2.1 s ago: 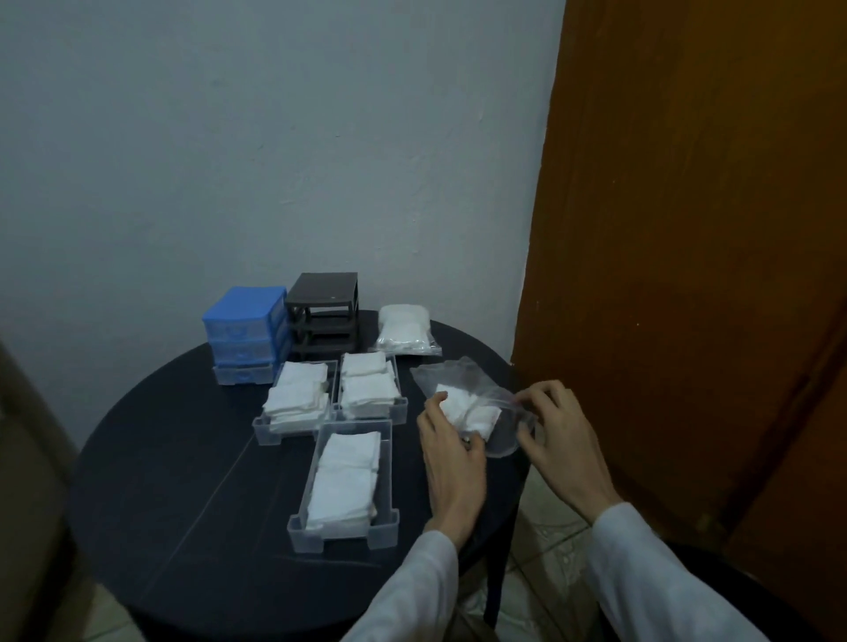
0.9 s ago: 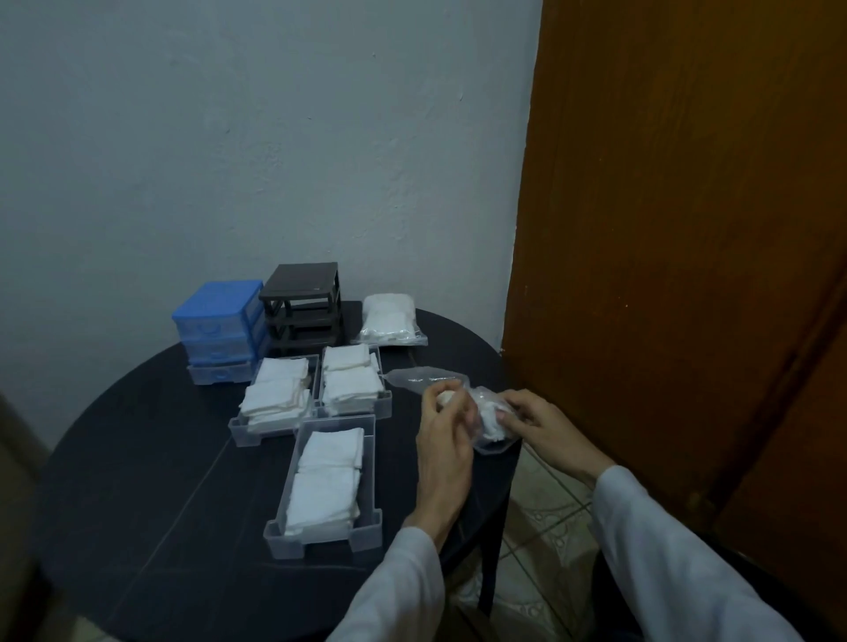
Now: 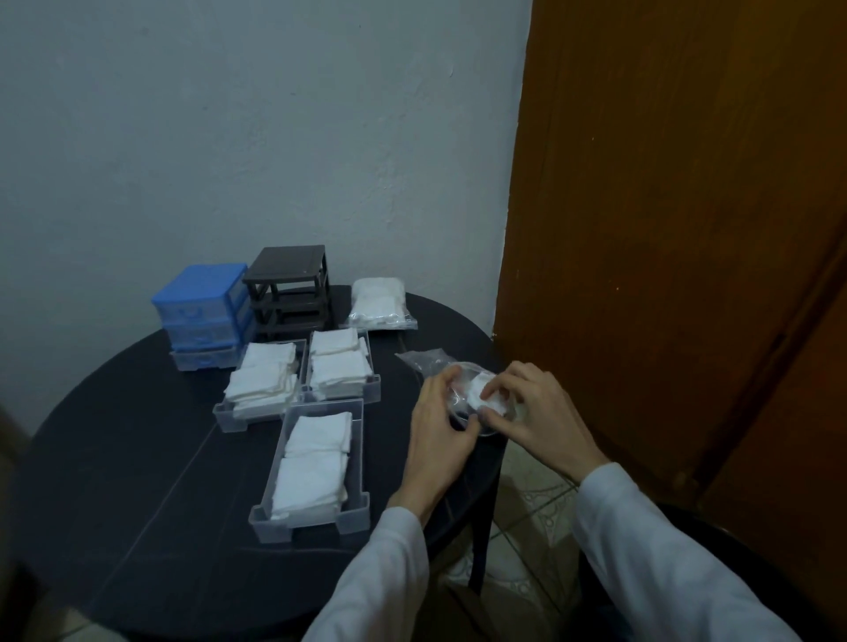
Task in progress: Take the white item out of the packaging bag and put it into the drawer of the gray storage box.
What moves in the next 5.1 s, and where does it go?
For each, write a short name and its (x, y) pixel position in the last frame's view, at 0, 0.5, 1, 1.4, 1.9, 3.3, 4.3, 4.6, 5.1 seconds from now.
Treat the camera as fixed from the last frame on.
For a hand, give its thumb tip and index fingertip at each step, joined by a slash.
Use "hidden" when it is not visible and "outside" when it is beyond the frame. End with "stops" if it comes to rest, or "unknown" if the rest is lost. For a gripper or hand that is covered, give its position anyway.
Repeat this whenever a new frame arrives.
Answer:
stack of white cotton pads: (484, 394) (477, 391) (479, 395) (480, 394) (489, 387) (302, 429) (315, 428) stops
stack of white cotton pads: hidden hidden hidden hidden hidden (451, 405) (451, 405) (451, 405) (482, 398)
left hand: (478, 412)/(464, 365) (478, 412)/(465, 364) (477, 414)/(460, 366) (472, 415)/(460, 365) (465, 416)/(464, 371) (284, 435)/(285, 402) (290, 408)/(303, 374) (413, 394)/(435, 381) (465, 399)/(482, 370)
right hand: (478, 408)/(483, 390) (477, 393)/(478, 385) (470, 414)/(482, 391) (487, 400)/(485, 389) (504, 380)/(499, 375) (297, 420)/(295, 398) (350, 408)/(330, 400) (463, 387)/(460, 370) (493, 407)/(497, 378)

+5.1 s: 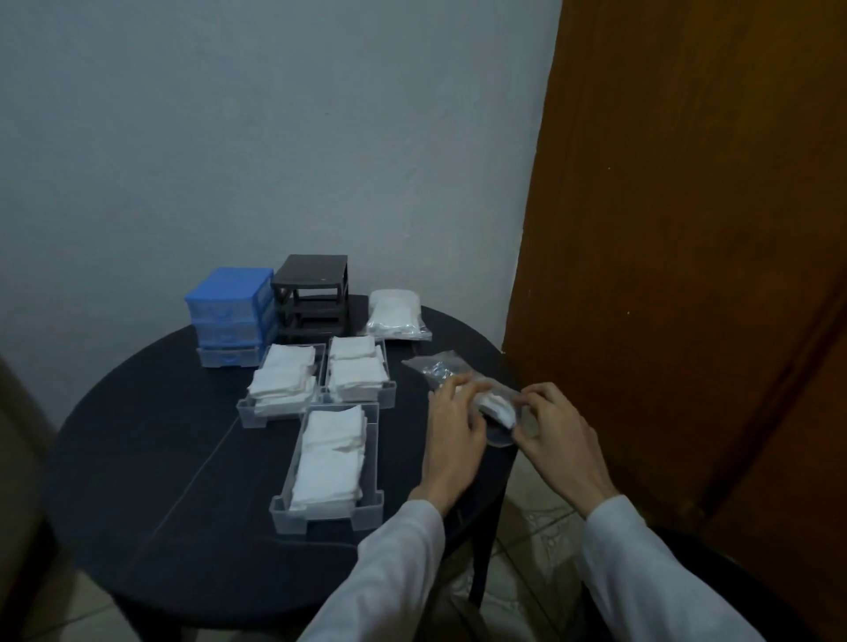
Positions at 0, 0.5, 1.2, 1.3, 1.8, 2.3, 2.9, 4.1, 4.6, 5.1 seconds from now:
stack of white cotton pads: (496, 408) (494, 408) (507, 394) (513, 391) (500, 395) (478, 394) (440, 363) (336, 380) (328, 425) (338, 416)
thin stack of white cotton pads: hidden hidden hidden hidden hidden hidden hidden (295, 370) (278, 397) (340, 447)
left hand: (478, 409)/(496, 382) (483, 414)/(489, 379) (472, 410)/(480, 375) (471, 410)/(479, 374) (451, 418)/(460, 377) (434, 422)/(445, 387) (407, 333)/(429, 325) (273, 364)/(280, 359) (254, 396)/(245, 382) (319, 440)/(317, 417)
right hand: (505, 418)/(510, 391) (503, 428)/(507, 409) (511, 391)/(516, 389) (518, 388)/(523, 388) (506, 389)/(504, 375) (486, 393)/(487, 385) (454, 367)/(453, 346) (354, 361)/(340, 352) (329, 408)/(316, 413) (338, 420)/(325, 416)

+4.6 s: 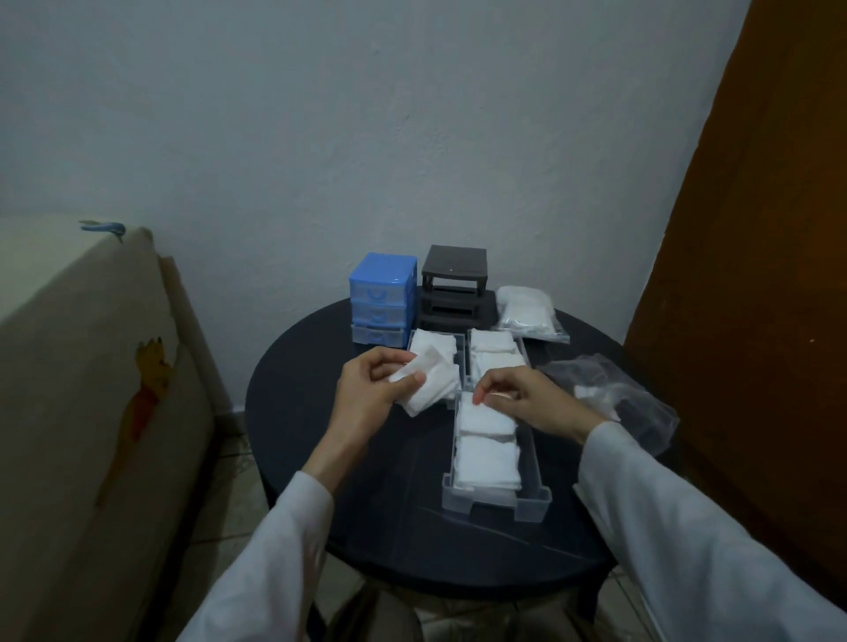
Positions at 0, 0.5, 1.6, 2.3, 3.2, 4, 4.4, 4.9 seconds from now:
clear plastic packaging bag: (614, 400) (614, 400) (614, 400) (617, 406) (644, 369) (662, 352) (657, 349) (612, 325)
thin stack of white cotton pads: (426, 380) (485, 437) (510, 466) (490, 460) stops
single white cotton pad: (598, 398) (598, 398) (598, 398) (598, 398) (633, 370) (655, 359) (649, 357) (703, 397)
left hand: (422, 377)/(416, 363) (485, 429)/(483, 407) (520, 435)/(511, 391) (575, 387)/(586, 370) (630, 414)/(628, 348) (664, 405)/(648, 339) (663, 405)/(641, 342) (615, 370)/(590, 309)
right hand: (481, 399)/(472, 402) (491, 412)/(476, 406) (551, 411)/(529, 399) (630, 406)/(617, 379) (679, 409)/(696, 388) (671, 395)/(669, 394) (678, 385)/(662, 378) (740, 391)/(732, 385)

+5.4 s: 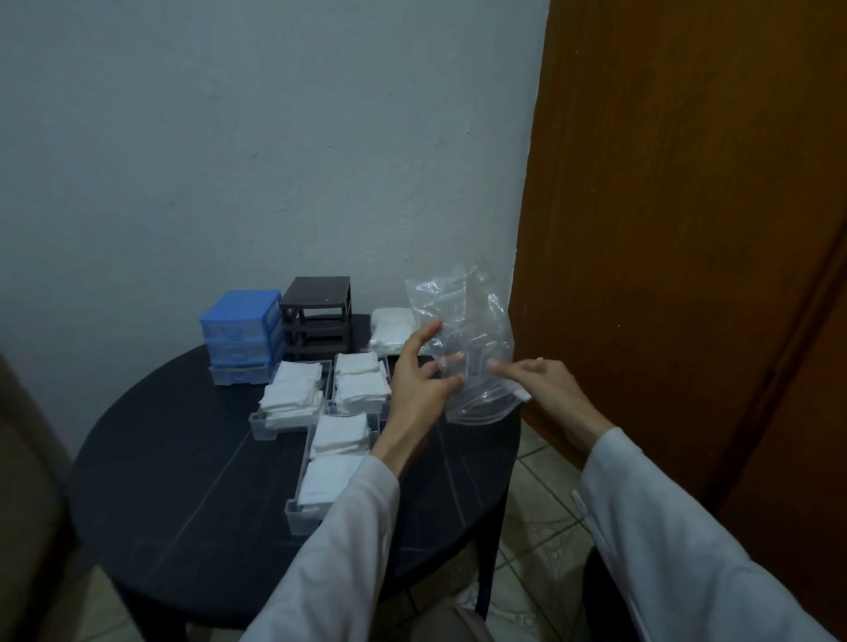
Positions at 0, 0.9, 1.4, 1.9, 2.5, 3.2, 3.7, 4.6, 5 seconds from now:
clear plastic packaging bag: (464, 344) (433, 370) (410, 355) (389, 370) (313, 366) (148, 424) (178, 380) (193, 375) (181, 378)
single white cotton pad: (520, 392) (514, 370) (492, 392) (471, 384) (404, 361) (178, 466) (188, 444) (203, 408) (274, 394)
left hand: (462, 378)/(442, 317) (358, 345)/(381, 310) (339, 348)/(346, 306) (310, 365)/(313, 325) (211, 359)/(188, 331) (117, 418)/(111, 390) (148, 392)/(152, 368) (170, 386)/(171, 359) (239, 396)/(253, 381)
right hand: (488, 360)/(488, 373) (483, 365)/(494, 352) (463, 360)/(461, 369) (463, 352)/(441, 351) (367, 360)/(379, 327) (155, 435)/(181, 426) (176, 399)/(194, 401) (209, 372)/(213, 375) (281, 384)/(283, 362)

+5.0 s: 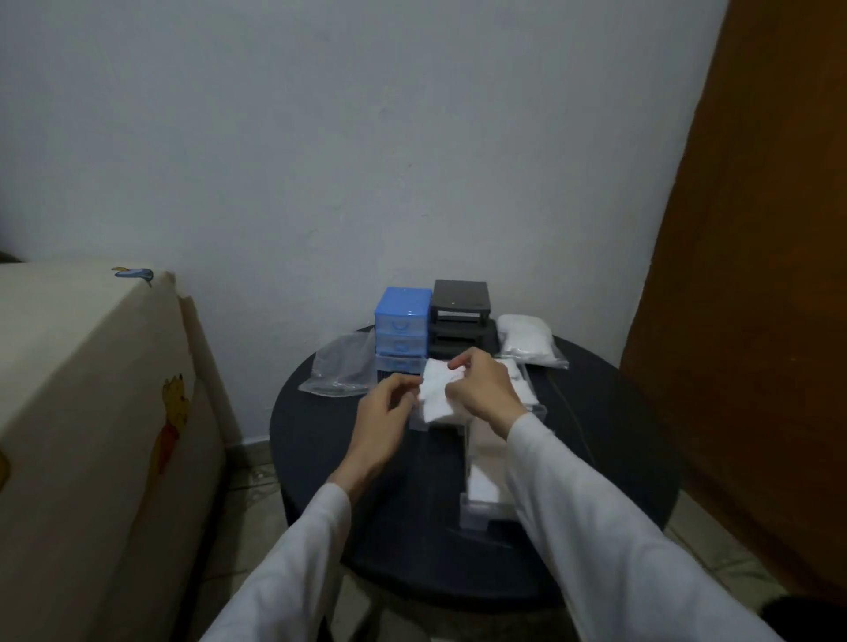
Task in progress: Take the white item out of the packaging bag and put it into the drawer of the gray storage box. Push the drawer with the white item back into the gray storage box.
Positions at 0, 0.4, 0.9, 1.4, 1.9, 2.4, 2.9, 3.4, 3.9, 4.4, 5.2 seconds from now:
single white cotton pad: (443, 393) (501, 461) (498, 477) (508, 480) hidden hidden hidden hidden hidden hidden hidden
clear plastic drawer: (488, 473) (488, 473) (488, 473) (488, 473) (520, 473) (513, 377) (491, 345) (494, 343) (488, 342) (484, 341) (485, 335)
left hand: (411, 391)/(422, 378) (468, 447)/(475, 427) (468, 456)/(474, 429) (474, 467)/(476, 442) (438, 433)/(445, 412) (421, 305)/(439, 301) (460, 301)/(471, 289) (465, 300)/(475, 292) stops
right hand: (452, 385)/(450, 364) (510, 455)/(517, 437) (508, 456)/(515, 457) (505, 464)/(520, 455) (491, 491)/(511, 427) (494, 378)/(506, 334) (472, 346)/(475, 319) (477, 346)/(484, 315) (469, 348)/(477, 317) (462, 330)/(466, 319) (470, 349)/(466, 311)

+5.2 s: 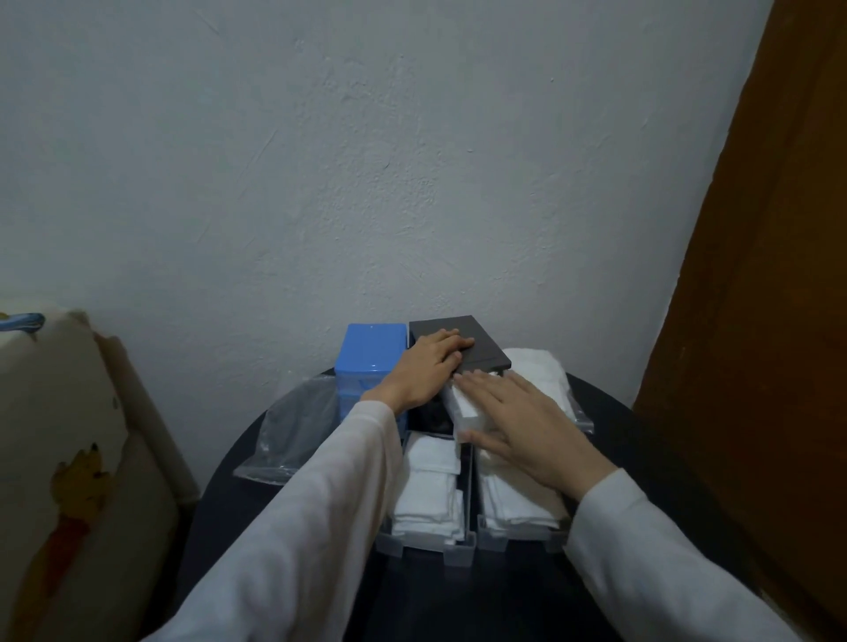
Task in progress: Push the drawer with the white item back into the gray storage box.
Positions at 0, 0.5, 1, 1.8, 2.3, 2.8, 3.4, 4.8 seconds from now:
clear plastic drawer: (480, 405) (474, 398) (463, 388) (470, 392) (467, 387) (473, 385) (484, 385) (489, 391)
clear plastic drawer: (519, 495) (519, 495) (519, 495) (519, 495) (519, 495) (519, 495) (531, 494) (492, 446)
left hand: (457, 350)/(470, 334) (457, 349)/(470, 333) (457, 349)/(469, 336) (457, 349)/(469, 336) (457, 349)/(470, 335) (465, 350)/(472, 336) (481, 375)/(472, 336) (479, 363)/(481, 340)
right hand: (459, 428)/(454, 369) (475, 416)/(463, 388) (465, 395)/(473, 389) (489, 390)/(483, 388) (490, 384)/(493, 377) (496, 401)/(506, 398) (503, 517)/(519, 437) (463, 446)/(476, 403)

